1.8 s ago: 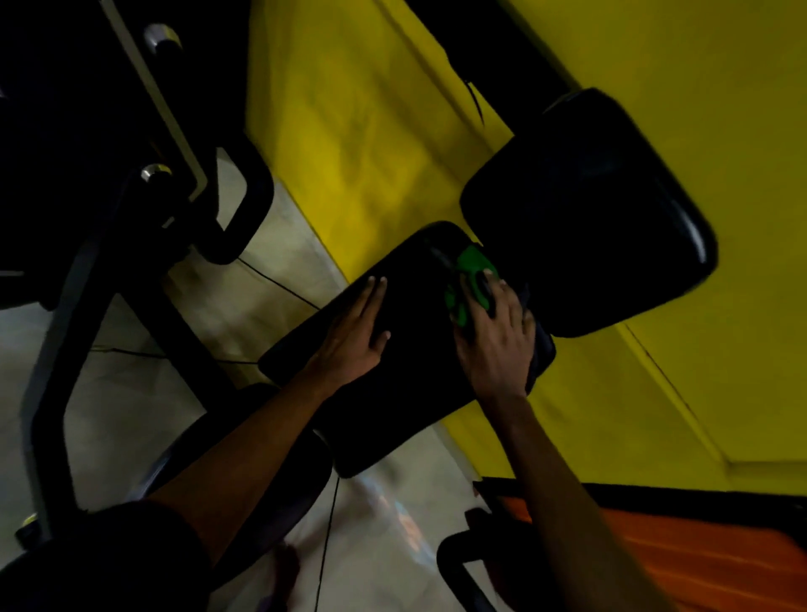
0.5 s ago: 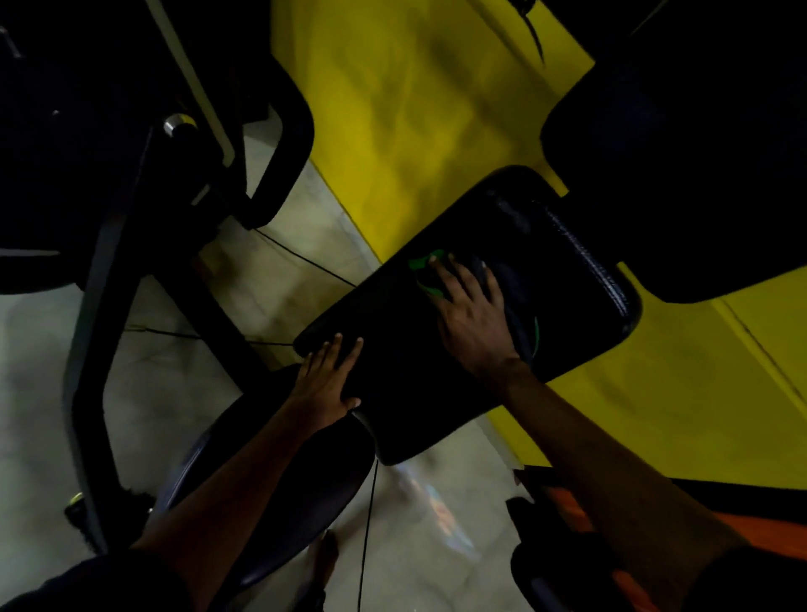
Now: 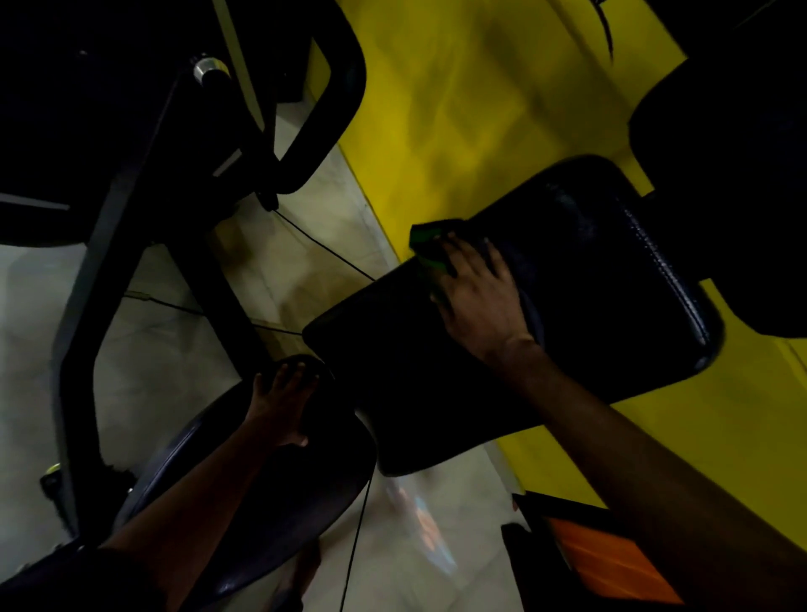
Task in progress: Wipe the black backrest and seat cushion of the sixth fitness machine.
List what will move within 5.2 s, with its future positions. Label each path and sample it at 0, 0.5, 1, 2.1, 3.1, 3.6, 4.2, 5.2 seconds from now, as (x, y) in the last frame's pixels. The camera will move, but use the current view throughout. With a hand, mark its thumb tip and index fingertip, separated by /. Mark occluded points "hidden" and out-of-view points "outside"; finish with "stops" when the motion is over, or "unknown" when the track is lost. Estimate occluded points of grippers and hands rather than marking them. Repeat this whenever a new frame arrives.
green and dark gray towel: (472, 275) (433, 273) (409, 287) (333, 323) (393, 406) (412, 428) (429, 445) (504, 439)
left hand: (305, 440)/(311, 370) (308, 439)/(302, 373) (309, 430)/(295, 386) (310, 427)/(293, 379) (310, 426)/(291, 377) (310, 426)/(292, 380) (308, 425)/(293, 378) (373, 388)/(375, 339)
right hand: (444, 291)/(437, 255) (398, 300)/(392, 260) (383, 316)/(373, 285) (323, 351)/(313, 342) (373, 427)/(378, 426) (384, 452)/(375, 425) (402, 485)/(405, 431) (480, 421)/(535, 435)

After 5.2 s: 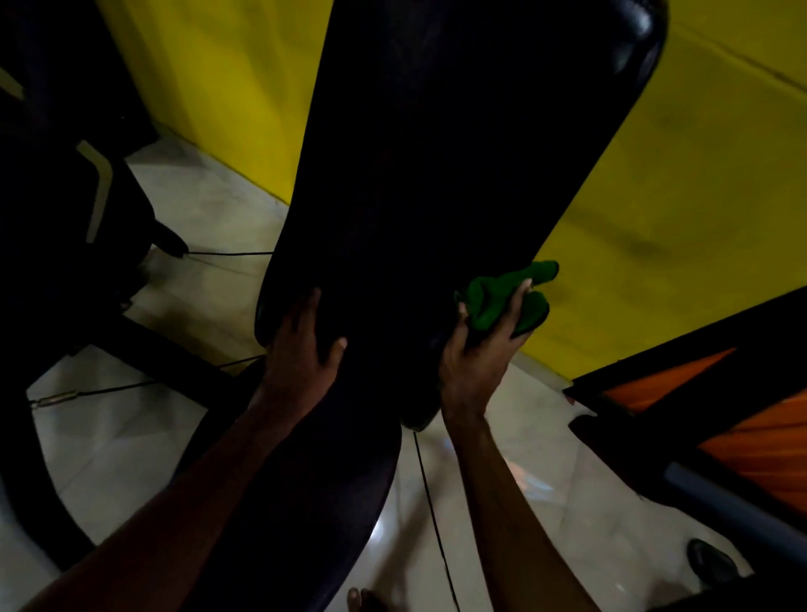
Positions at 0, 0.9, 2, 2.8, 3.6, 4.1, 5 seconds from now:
green and dark gray towel: (498, 309) (477, 115) (601, 58) (544, 241) (569, 94) (567, 65) (398, 190)
left hand: (342, 343)/(315, 291) (341, 210)/(342, 125) (440, 55)/outside (440, 59)/outside (368, 85)/outside (329, 137)/(342, 25) (314, 228)/(298, 145)
right hand: (465, 307)/(527, 285) (426, 122)/(431, 47) (529, 75)/outside (502, 227)/(585, 207) (482, 99)/(520, 9) (488, 52)/outside (377, 240)/(366, 160)

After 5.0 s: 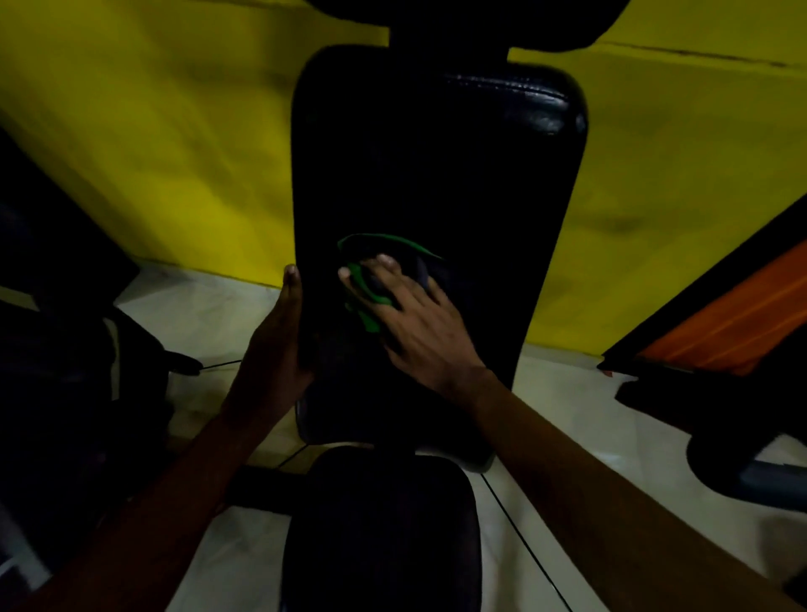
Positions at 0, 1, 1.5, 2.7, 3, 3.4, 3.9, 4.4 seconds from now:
green and dark gray towel: (393, 280) (506, 376) (480, 360) (398, 473) (393, 487) (365, 484) (366, 463) (376, 479)
left hand: (329, 338)/(291, 274) (361, 401)/(401, 347) (334, 418)/(339, 355) (341, 507)/(314, 477) (320, 535)/(291, 513) (316, 563)/(272, 547) (321, 568)/(298, 527) (335, 564)/(301, 528)
right hand: (389, 328)/(357, 269) (485, 382)/(530, 349) (456, 385)/(467, 332) (378, 473)/(368, 445) (359, 520)/(380, 464) (328, 509)/(339, 477) (340, 482)/(358, 452) (352, 508)/(354, 464)

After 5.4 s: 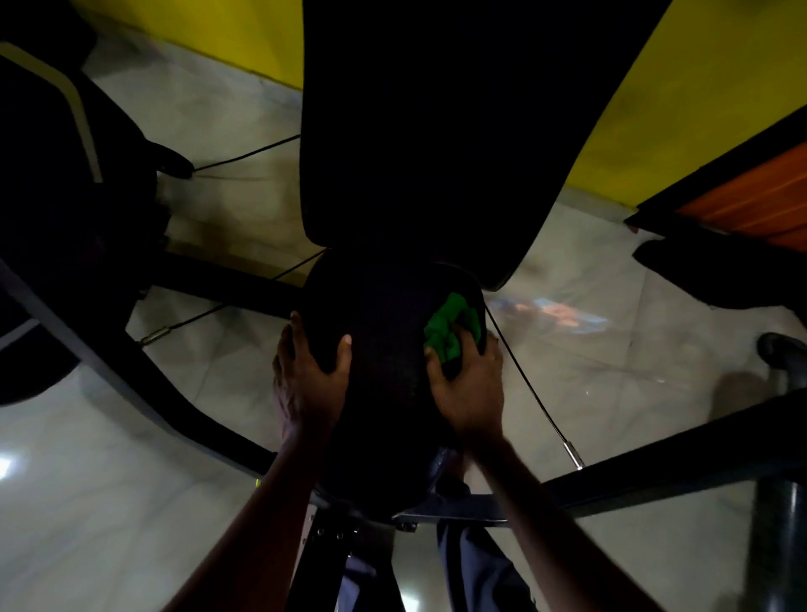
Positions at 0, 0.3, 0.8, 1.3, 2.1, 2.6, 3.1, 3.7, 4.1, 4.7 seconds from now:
green and dark gray towel: (454, 338) (474, 306) (461, 404) (424, 377) (335, 267) (304, 309) (311, 368) (353, 455) (378, 380) (349, 477)
left hand: (346, 339)/(292, 314) (346, 338)/(291, 313) (347, 340)/(291, 316) (330, 340)/(289, 320) (314, 387)/(279, 362) (285, 421)/(299, 401) (265, 450)/(277, 432) (266, 416)/(290, 411) (290, 431)/(293, 411) (256, 408)/(294, 404)
right hand: (430, 351)/(454, 324) (453, 310)/(476, 293) (434, 405)/(464, 384) (397, 393)/(412, 359) (302, 279)/(316, 254) (283, 348)/(286, 320) (281, 408)/(286, 381) (342, 500)/(317, 472) (358, 401)/(371, 365) (322, 514)/(314, 487)

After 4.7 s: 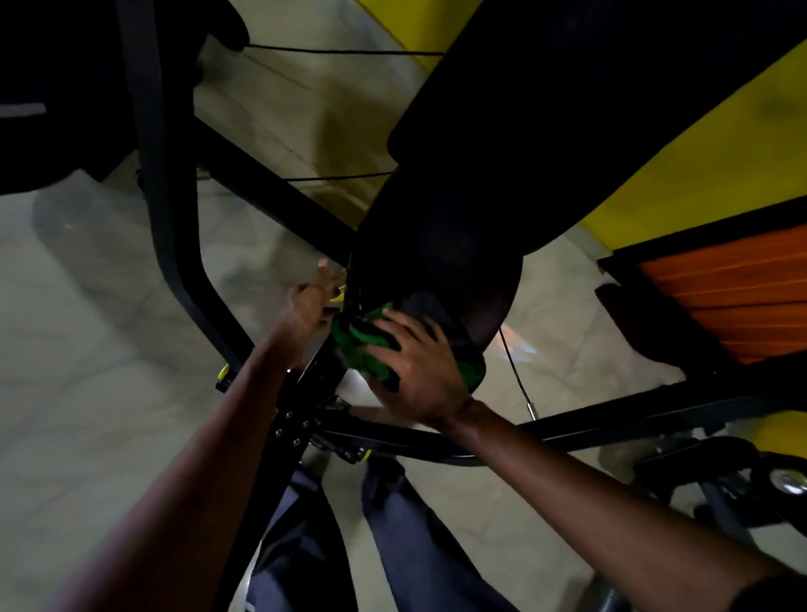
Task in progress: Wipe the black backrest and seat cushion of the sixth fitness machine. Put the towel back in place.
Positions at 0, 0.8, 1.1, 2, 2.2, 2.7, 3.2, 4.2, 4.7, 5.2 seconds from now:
green and dark gray towel: (401, 343) (487, 325) (436, 378) (421, 363) (414, 335) (471, 356) (495, 329) outside hidden hidden
left hand: (326, 260)/(349, 276) (373, 315)/(356, 299) (346, 299)/(354, 313) (345, 294)/(354, 306) (358, 298)/(355, 313) (379, 324)/(354, 298) (377, 322)/(357, 292) unknown
right hand: (367, 367)/(364, 343) (472, 327)/(482, 316) (427, 396)/(421, 363) (412, 371)/(408, 338) (394, 339)/(395, 307) (473, 348)/(486, 333) (499, 312)/(510, 309) unknown

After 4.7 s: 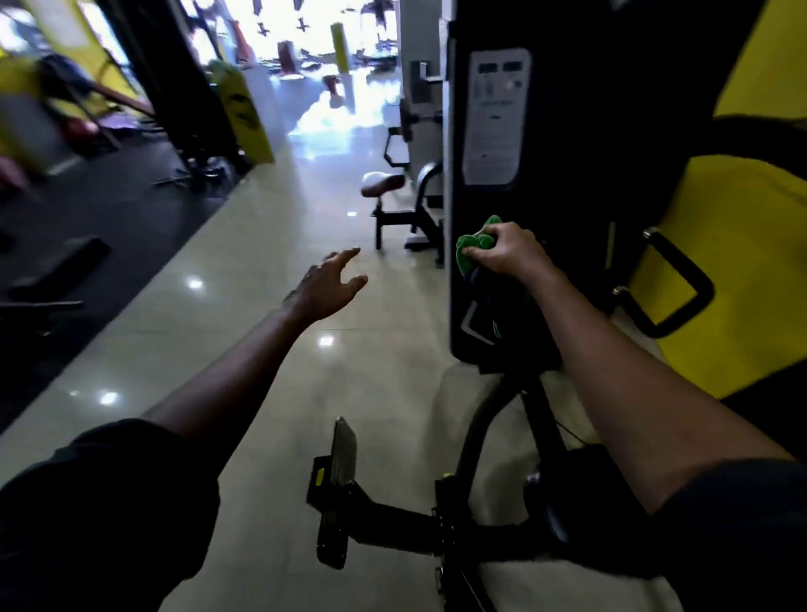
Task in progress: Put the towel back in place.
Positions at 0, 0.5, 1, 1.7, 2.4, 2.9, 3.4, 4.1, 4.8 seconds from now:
green and dark gray towel: (492, 275) (263, 281) outside hidden hidden hidden hidden hidden hidden
left hand: (365, 278)/(358, 249) (43, 347)/(21, 316) outside unknown
right hand: (464, 251)/(474, 243) (194, 273)/(210, 261) outside unknown

